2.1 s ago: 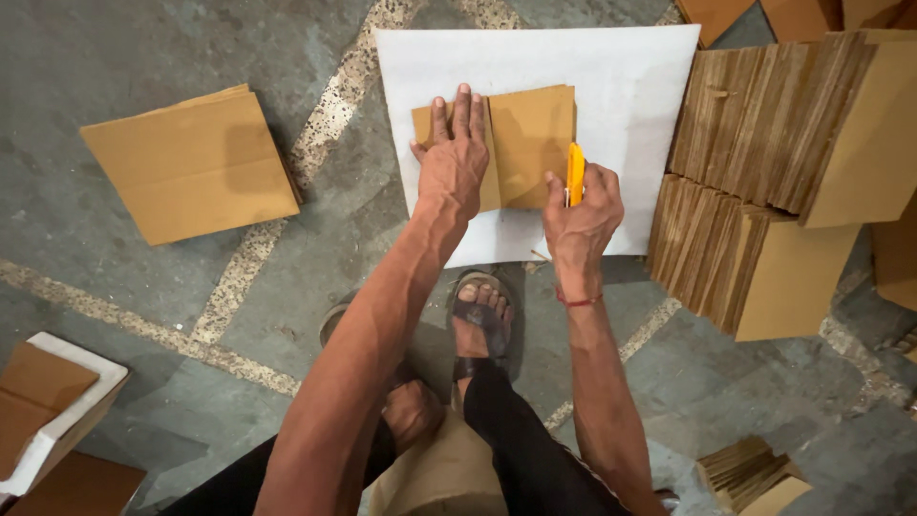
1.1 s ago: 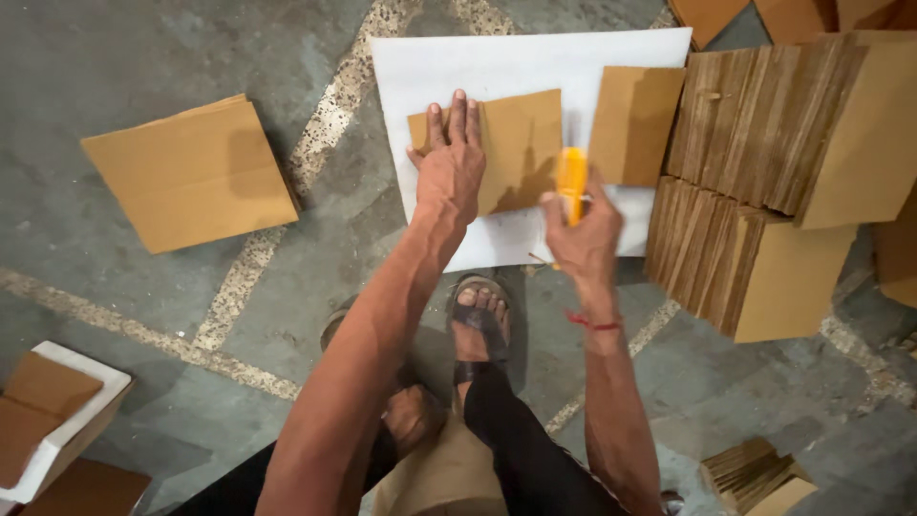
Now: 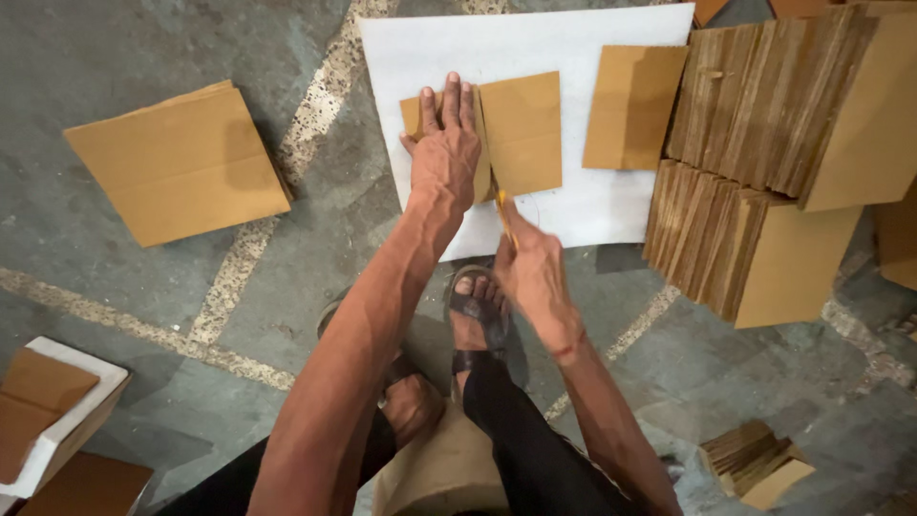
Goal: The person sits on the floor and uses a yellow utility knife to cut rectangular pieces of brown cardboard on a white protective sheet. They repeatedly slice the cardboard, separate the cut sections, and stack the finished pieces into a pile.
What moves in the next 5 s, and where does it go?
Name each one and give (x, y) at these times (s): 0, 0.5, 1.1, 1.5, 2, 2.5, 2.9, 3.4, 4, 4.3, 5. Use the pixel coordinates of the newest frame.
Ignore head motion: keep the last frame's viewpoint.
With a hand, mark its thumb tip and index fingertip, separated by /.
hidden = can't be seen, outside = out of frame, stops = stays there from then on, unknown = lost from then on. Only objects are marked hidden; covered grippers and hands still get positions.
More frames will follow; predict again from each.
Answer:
yellow utility knife: (504, 212) (582, 239) (637, 151) (552, 150) (543, 163) stops
small brown cardboard rectangle: (523, 135) (523, 135) (598, 134) (636, 110) (634, 110) (623, 111) (633, 113) (630, 113) (765, 252) (812, 291) (797, 261)
right hand: (509, 235)/(506, 194) (565, 253)/(578, 228) (613, 167)/(626, 171) (538, 168)/(570, 137) (590, 150)/(645, 121) (588, 141)/(656, 109) (631, 137)/(656, 125) (624, 143)/(690, 100) (820, 284)/(858, 243) (855, 314)/(875, 284) (493, 189)/(507, 158)

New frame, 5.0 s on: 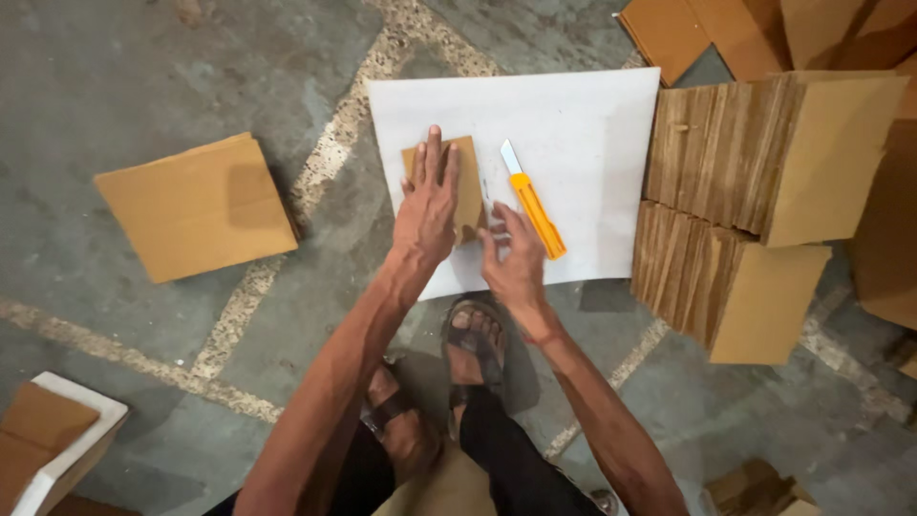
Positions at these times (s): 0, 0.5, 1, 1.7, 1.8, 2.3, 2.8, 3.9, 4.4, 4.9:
small cardboard template: (446, 191) (443, 192) (441, 192) (415, 203) (416, 202) (418, 200) (416, 201) (433, 194) (444, 192) (472, 200)
small brown cardboard pieces: hidden hidden hidden (449, 191) (450, 190) (455, 192) (645, 282) (779, 305) stops
left hand: (446, 216)/(452, 144) (423, 218)/(384, 180) (422, 220)/(386, 189) (434, 212)/(397, 188) (432, 211)/(403, 188) (433, 210)/(404, 186) (436, 210)/(403, 184) (457, 204)/(416, 177) (468, 210)/(425, 187) (179, 204)/(89, 238)
right hand: (482, 230)/(494, 202) (468, 225)/(476, 192) (466, 227)/(479, 193) (442, 242)/(444, 223) (448, 238)/(450, 221) (468, 205)/(475, 186) (671, 297)/(689, 263) (818, 311)/(855, 284) (470, 239)/(476, 212) (488, 227)/(492, 211)

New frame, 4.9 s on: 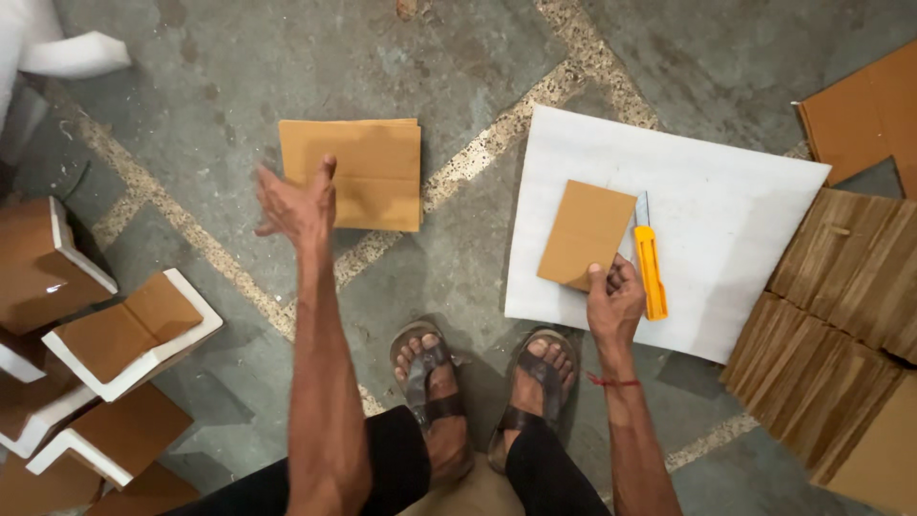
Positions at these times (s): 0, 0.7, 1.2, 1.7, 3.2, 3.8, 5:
small cardboard template: (587, 235) (588, 234) (611, 248) (595, 260) (723, 267) (725, 264) (556, 263)
large brown cardboard sheets: (352, 173) (353, 171) (374, 159) (597, 246) (605, 298) (568, 235) (597, 264)
left hand: (336, 157)/(255, 162) (350, 178)/(286, 174) (326, 166)/(311, 144) (525, 233)/(531, 211) (547, 270)/(545, 252) (505, 241)/(511, 220) (516, 246)/(539, 235)
right hand: (597, 266)/(604, 251) (596, 266)/(603, 254) (615, 281)/(620, 265) (607, 297)/(626, 270) (645, 310)/(651, 302) (694, 286)/(759, 281) (569, 287)/(596, 258)

